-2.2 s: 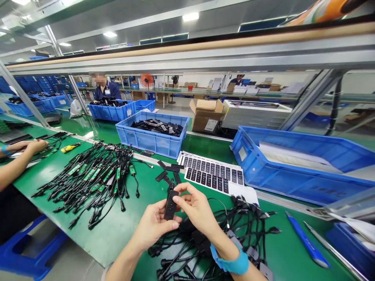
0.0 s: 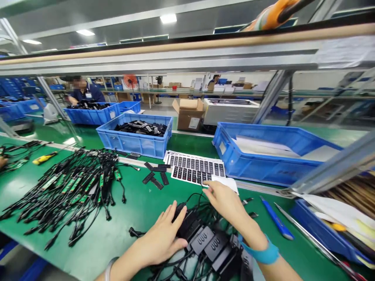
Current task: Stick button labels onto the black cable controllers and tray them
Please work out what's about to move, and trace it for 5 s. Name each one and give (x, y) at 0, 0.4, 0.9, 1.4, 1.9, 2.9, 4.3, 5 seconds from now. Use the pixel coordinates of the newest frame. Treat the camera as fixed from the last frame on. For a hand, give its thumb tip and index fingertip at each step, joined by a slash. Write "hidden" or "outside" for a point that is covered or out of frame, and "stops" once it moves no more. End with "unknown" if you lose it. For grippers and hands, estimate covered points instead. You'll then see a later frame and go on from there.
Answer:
black cable controller: (180, 216) (171, 214) (171, 214) hidden hidden hidden hidden hidden
black cable controller: hidden hidden (111, 180) (156, 208) (162, 209) (171, 210) (165, 210) hidden
black cable controller: hidden hidden hidden hidden hidden hidden (139, 193) (160, 209)
black plastic controller cover: (180, 216) (171, 213) (171, 213) hidden hidden hidden hidden hidden
black plastic controller cover: hidden (151, 182) (164, 190) (166, 209) (164, 210) (171, 210) (165, 209) hidden
black plastic controller cover: hidden hidden hidden hidden hidden hidden (172, 189) (166, 210)
left hand: (182, 244)/(186, 209) (134, 200)/(136, 194) (126, 176)/(123, 175) (171, 224)/(170, 208) (179, 229)/(177, 213) (187, 244)/(186, 227) (136, 198)/(146, 190) (175, 225)/(171, 210)
right hand: (205, 189)/(202, 184) (150, 187)/(150, 182) (171, 186)/(170, 182) (170, 197)/(172, 197) (168, 200)/(171, 199) (215, 182)/(226, 173) (180, 179)/(179, 176) (166, 198)/(169, 196)

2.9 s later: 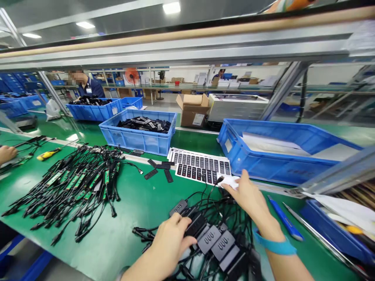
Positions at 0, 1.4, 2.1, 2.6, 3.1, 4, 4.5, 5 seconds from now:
black cable controller: hidden (145, 190) (167, 207) (169, 210) (176, 212) (170, 213) (170, 213) hidden
black cable controller: hidden hidden hidden hidden hidden hidden (90, 181) (159, 195)
black plastic controller cover: hidden (181, 187) (174, 209) (169, 211) (176, 210) (170, 213) (170, 213) hidden
black plastic controller cover: hidden (168, 177) (168, 177) (168, 177) (168, 177) (164, 172) (174, 188) (184, 194)
left hand: (193, 242)/(192, 225) (141, 195)/(151, 187) (183, 225)/(178, 208) (180, 222)/(179, 210) (172, 219)/(179, 208) (136, 199)/(138, 190) (94, 183)/(96, 181) (163, 200)/(167, 193)
right hand: (222, 180)/(233, 171) (188, 177)/(186, 174) (173, 197)/(176, 195) (169, 198)/(173, 193) (190, 186)/(180, 188) (158, 171)/(158, 167) (176, 179)/(173, 176) (188, 182)/(187, 180)

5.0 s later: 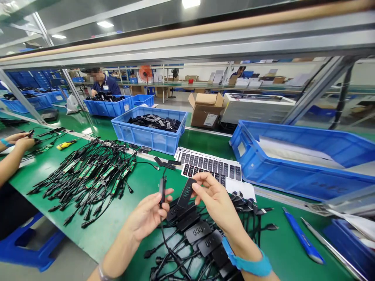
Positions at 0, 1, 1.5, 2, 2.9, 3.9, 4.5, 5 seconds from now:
black cable controller: (162, 191) (178, 205) (182, 202) (180, 207) (172, 212) hidden hidden hidden
black cable controller: hidden hidden hidden hidden (117, 180) (176, 199) (176, 200) (179, 208)
black plastic controller cover: (187, 193) (180, 205) (182, 200) (179, 207) (172, 212) hidden hidden hidden
black plastic controller cover: hidden (171, 167) (171, 167) (171, 167) (168, 177) (177, 199) (176, 199) (179, 207)
left hand: (166, 197)/(171, 191) (189, 223)/(189, 210) (179, 213)/(186, 208) (181, 232)/(189, 216) (121, 182)/(119, 181) (186, 218)/(184, 197) (173, 208)/(177, 200) (178, 221)/(182, 209)
right hand: (193, 182)/(192, 180) (182, 194)/(185, 192) (189, 190)/(181, 189) (230, 189)/(238, 177) (169, 172)/(166, 172) (179, 189)/(183, 188) (192, 181)/(185, 182) (229, 176)/(230, 173)

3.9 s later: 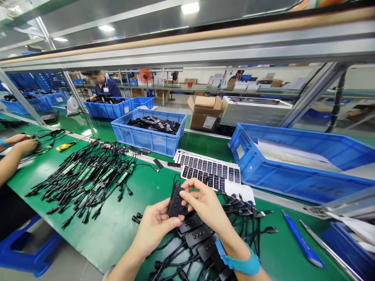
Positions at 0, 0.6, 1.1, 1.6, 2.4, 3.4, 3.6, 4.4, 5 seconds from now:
black cable controller: (175, 201) (175, 202) (178, 210) (173, 214) (173, 214) hidden hidden hidden hidden
black cable controller: hidden hidden hidden hidden (154, 186) (173, 198) (174, 196) (174, 208) (174, 208)
black plastic controller cover: (176, 201) (176, 202) (178, 209) (173, 214) (173, 214) hidden hidden hidden hidden
black plastic controller cover: (173, 165) (173, 165) (173, 165) (172, 163) (176, 194) (173, 198) (174, 194) (174, 208) (174, 208)
black plastic controller cover: (158, 163) (158, 163) (158, 163) (158, 163) (158, 163) (158, 163) (158, 163) (158, 163) (168, 166)
left hand: (185, 221)/(183, 199) (173, 210)/(176, 202) (178, 224)/(181, 212) (141, 202)/(145, 193) (159, 193)/(160, 190) (175, 206)/(180, 208) (171, 202)/(177, 200) (133, 173)/(130, 172) (134, 175)/(133, 175)
right hand: (178, 191)/(183, 190) (191, 183)/(184, 185) (228, 179)/(229, 175) (165, 165)/(165, 160) (181, 182)/(179, 179) (176, 184)/(174, 192) (188, 175)/(183, 178) (161, 169)/(163, 165) (165, 170)/(167, 168)

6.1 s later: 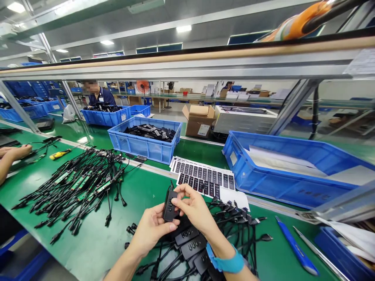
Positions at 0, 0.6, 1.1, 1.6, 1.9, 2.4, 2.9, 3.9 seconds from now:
black cable controller: (170, 205) (169, 207) (186, 212) (176, 220) hidden hidden hidden hidden
black plastic controller cover: (171, 206) (170, 206) (186, 212) (176, 220) hidden hidden hidden hidden
bunch of black cable controllers: (195, 246) (195, 246) (195, 246) (195, 246) (206, 248) (188, 251) (145, 205) (138, 188)
left hand: (181, 226)/(179, 207) (171, 216)/(175, 203) (186, 225)/(186, 212) unknown
right hand: (171, 199)/(175, 193) (174, 194)/(169, 198) (194, 201)/(195, 202) (261, 257)/(260, 248) (242, 234)/(246, 245) (212, 223)/(209, 222) (150, 166)/(149, 173) (184, 183)/(182, 179)

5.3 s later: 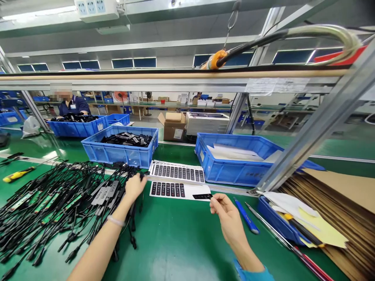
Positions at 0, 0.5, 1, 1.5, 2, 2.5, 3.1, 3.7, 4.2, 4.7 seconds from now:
black cable controller: (134, 191) (168, 220) (189, 231) (191, 232) stops
black button label: (202, 197) (211, 198) (201, 226) (192, 233) stops
left hand: (146, 173)/(144, 172) (169, 212)/(172, 210) (198, 246)/(193, 228) (198, 249)/(196, 228) (198, 249)/(195, 227) (198, 247)/(196, 227) (198, 245)/(196, 227) (197, 243)/(195, 226) (198, 245)/(197, 229) (197, 239)/(199, 243)
right hand: (211, 197)/(212, 199) (221, 200)/(223, 202) (202, 211)/(206, 217) (192, 219)/(196, 223) (192, 219)/(196, 223) (191, 220)/(195, 223) (191, 222)/(194, 224) (190, 221)/(194, 225) (189, 226)/(193, 217) (191, 218)/(184, 219)

